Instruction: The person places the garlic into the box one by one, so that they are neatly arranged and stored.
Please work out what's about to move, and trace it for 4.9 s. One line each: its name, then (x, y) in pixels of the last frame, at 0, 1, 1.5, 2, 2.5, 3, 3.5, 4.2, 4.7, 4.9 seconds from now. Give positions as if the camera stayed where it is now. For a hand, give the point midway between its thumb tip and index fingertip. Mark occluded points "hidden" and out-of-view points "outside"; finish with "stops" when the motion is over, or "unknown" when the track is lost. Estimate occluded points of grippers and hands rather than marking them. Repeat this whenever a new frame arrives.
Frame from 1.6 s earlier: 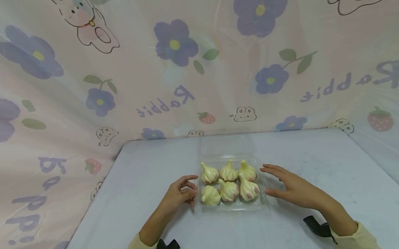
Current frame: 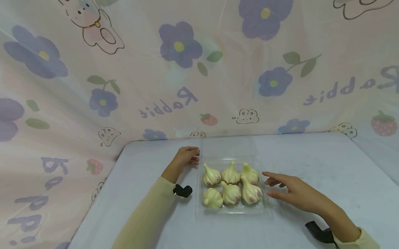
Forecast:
clear plastic clamshell box: (233, 183) (233, 185) (232, 180) (232, 175) (232, 174) (232, 172) (231, 170) (232, 168) stops
left hand: (201, 151) (202, 150) (202, 144) (202, 141) (204, 138) (203, 128) (197, 129) (198, 157) (200, 170) (201, 172)
right hand: (268, 184) (269, 186) (269, 187) (269, 186) (267, 185) (266, 184) (266, 181) (267, 179) (273, 172) (276, 166)

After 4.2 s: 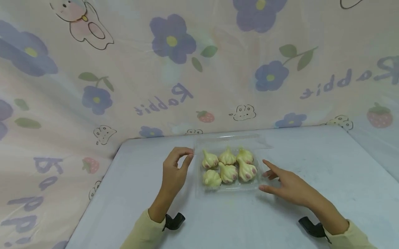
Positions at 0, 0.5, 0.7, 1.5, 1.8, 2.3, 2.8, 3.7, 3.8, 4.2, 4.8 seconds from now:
left hand: (195, 155) (197, 167) (198, 169) (203, 178) (201, 177) (200, 174) stops
right hand: (264, 174) (270, 167) (273, 161) (271, 164) (269, 167) stops

